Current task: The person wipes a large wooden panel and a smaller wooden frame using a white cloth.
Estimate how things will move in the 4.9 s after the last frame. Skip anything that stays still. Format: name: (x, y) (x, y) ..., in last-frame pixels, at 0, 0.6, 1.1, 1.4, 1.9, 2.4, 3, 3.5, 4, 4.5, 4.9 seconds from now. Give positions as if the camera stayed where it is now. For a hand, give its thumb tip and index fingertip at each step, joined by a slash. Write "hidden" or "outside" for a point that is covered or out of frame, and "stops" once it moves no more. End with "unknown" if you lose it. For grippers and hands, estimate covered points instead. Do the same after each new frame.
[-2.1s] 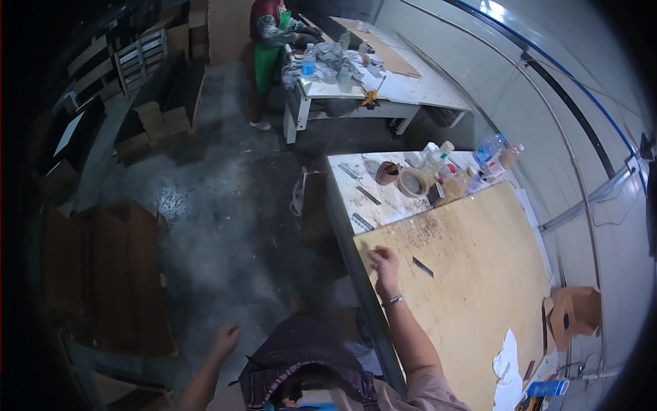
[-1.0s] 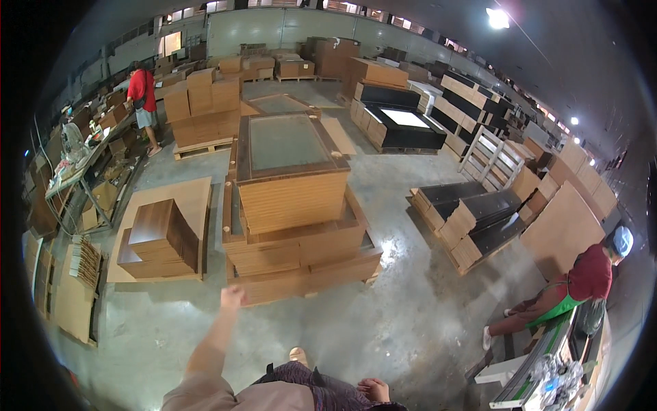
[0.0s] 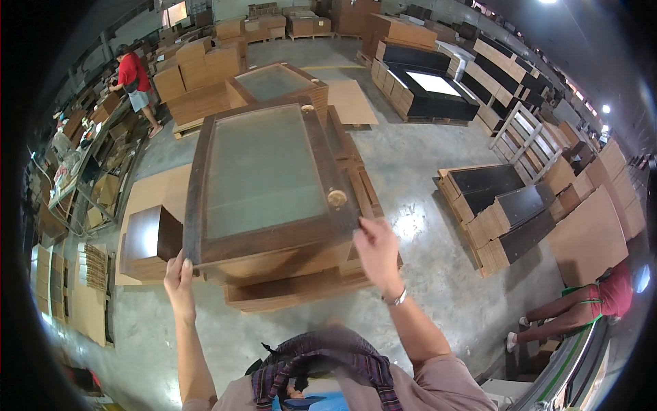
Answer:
dark brown wooden frame with glass pane: (264, 175) (239, 178) (233, 166) (245, 179) (242, 183) (240, 207) outside outside hidden hidden hidden
left hand: (188, 262)/(187, 249) (159, 228)/(160, 228) (158, 222)/(160, 228) (172, 220)/(175, 226) (171, 220)/(174, 225) (151, 234)/(153, 234) (235, 379)/(248, 368) outside unknown
right hand: (358, 233)/(361, 223) (339, 279)/(344, 273) (326, 387)/(322, 363) (357, 272)/(368, 277) (322, 247)/(324, 256) (288, 311)/(282, 309) outside unknown

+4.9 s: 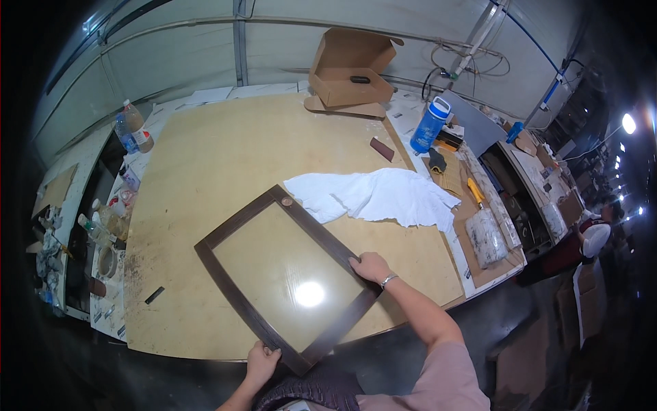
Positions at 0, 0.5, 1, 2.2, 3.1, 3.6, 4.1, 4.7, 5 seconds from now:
large white cloth: (375, 196) (376, 197) (397, 195) outside outside outside (202, 408) (195, 389) (197, 389)
left hand: (277, 351)/(271, 350) (299, 356)/(293, 353) (282, 318)/(285, 317) (156, 396)/(156, 388) (165, 391)/(169, 390) (167, 394)/(177, 402) (187, 409)/(183, 402) outside outside
right hand: (351, 260)/(363, 266) (387, 219)/(386, 215) (408, 144)/(413, 144) (143, 399)/(155, 388) (168, 398)/(176, 396) outside (201, 385)/(199, 379) (211, 298)/(216, 301) (176, 333)/(179, 335)

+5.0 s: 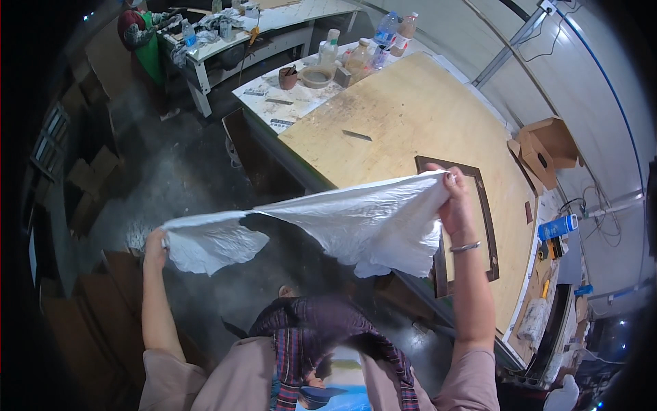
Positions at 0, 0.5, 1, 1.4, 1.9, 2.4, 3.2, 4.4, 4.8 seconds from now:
large white cloth: (364, 221) (341, 300) (511, 226) (368, 275) (308, 269) (312, 299) (333, 193) (271, 206) (306, 270)
small torn piece of white cloth: (212, 245) (138, 295) (136, 315) (256, 272) (237, 265) (202, 254) (172, 175) hidden hidden
left hand: (164, 228)/(171, 229) (89, 275)/(95, 278) (106, 273)/(105, 270) (257, 286)/(266, 287) (215, 221)/(241, 211) (154, 251)/(162, 254) (175, 144)/(173, 147) (265, 226)/(285, 213) (296, 268)/(301, 267)
right hand: (441, 175)/(440, 178) (404, 305)/(401, 308) (543, 253)/(540, 249) (418, 259)/(421, 263) (373, 261)/(382, 260) (393, 295)/(383, 288) (374, 194)/(379, 190) (267, 228)/(273, 225) (326, 257)/(328, 254)

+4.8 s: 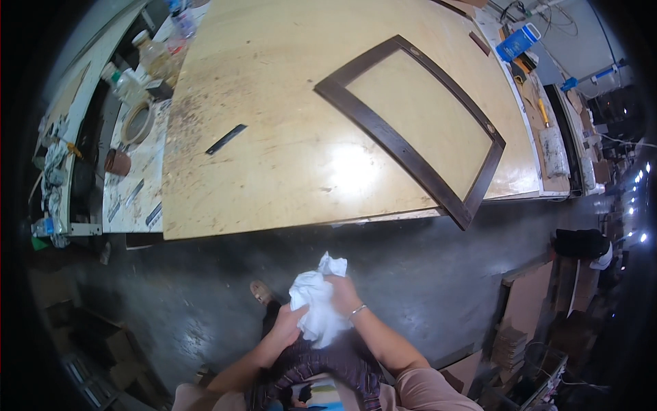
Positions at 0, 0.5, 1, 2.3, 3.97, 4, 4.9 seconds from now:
large white cloth: (318, 301) (334, 286) (346, 274) hidden hidden hidden hidden
left hand: (309, 307)/(312, 297) (332, 243)/(330, 239) (302, 252)/(308, 247) (278, 328)/(279, 324) (194, 326)/(195, 322) (193, 323)/(195, 320) outside
right hand: (322, 275)/(320, 268) (349, 241)/(352, 236) (362, 266)/(361, 261) (346, 232)/(346, 229) (183, 137)/(182, 118) (173, 159)/(172, 140) (203, 371)/(201, 369)

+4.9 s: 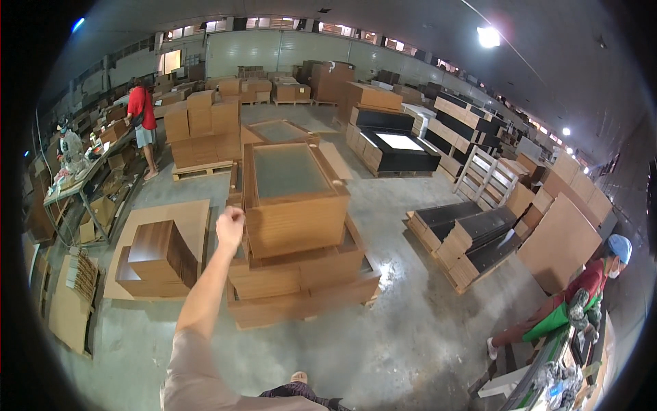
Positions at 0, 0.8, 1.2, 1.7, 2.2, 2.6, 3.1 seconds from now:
light brown wooden frame with glass pane: (287, 170) (278, 188) (278, 186) (277, 182) (309, 224) (377, 298) (425, 403)
left hand: (241, 215)/(241, 214) (235, 201)/(232, 201) (235, 188)/(233, 195) (224, 182)/(226, 182) (240, 206)/(244, 209) (290, 262)/(295, 262) (369, 350)/(367, 346)
right hand: outside/(366, 408) (347, 228)/(339, 229) (332, 214)/(326, 216) (327, 232)/(319, 237) (327, 326)/(314, 334) outside outside

